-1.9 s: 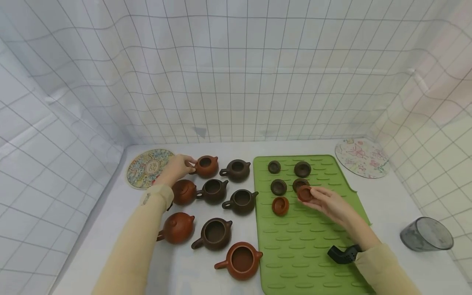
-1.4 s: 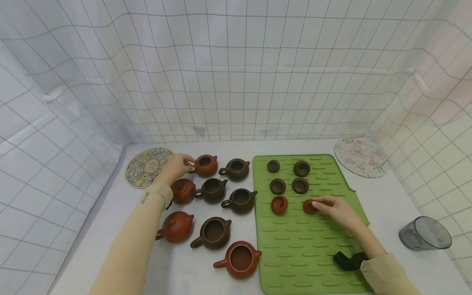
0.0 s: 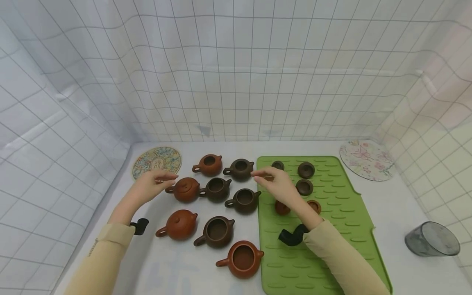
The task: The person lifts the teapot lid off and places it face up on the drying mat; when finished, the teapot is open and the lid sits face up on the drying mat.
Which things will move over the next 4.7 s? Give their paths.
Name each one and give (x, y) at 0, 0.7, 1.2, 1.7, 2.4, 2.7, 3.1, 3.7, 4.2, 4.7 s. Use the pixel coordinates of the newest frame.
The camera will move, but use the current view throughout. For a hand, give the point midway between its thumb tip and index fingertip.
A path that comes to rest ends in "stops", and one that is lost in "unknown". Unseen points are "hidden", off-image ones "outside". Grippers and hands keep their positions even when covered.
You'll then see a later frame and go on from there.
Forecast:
small red clay teapot lid: (186, 186) (186, 186) (185, 186) (185, 184) (198, 172) (231, 174) (273, 180) (334, 169) (327, 171) (328, 171)
right hand: (245, 177) (180, 182) (174, 184) (176, 183) (193, 170) (225, 170) (267, 174) (326, 164) (321, 164) unknown

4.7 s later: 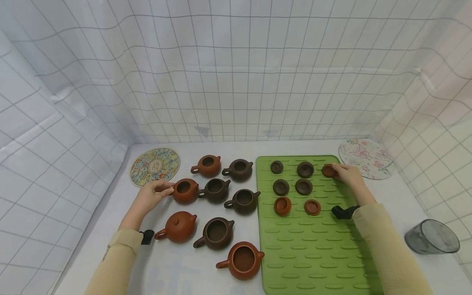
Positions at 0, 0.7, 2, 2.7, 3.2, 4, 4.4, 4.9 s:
wide red clay teapot lid: (178, 222) (178, 222) (178, 222) (177, 222) (177, 223) (237, 196) (287, 191) (336, 186)
left hand: (168, 187) (167, 187) (158, 226) stops

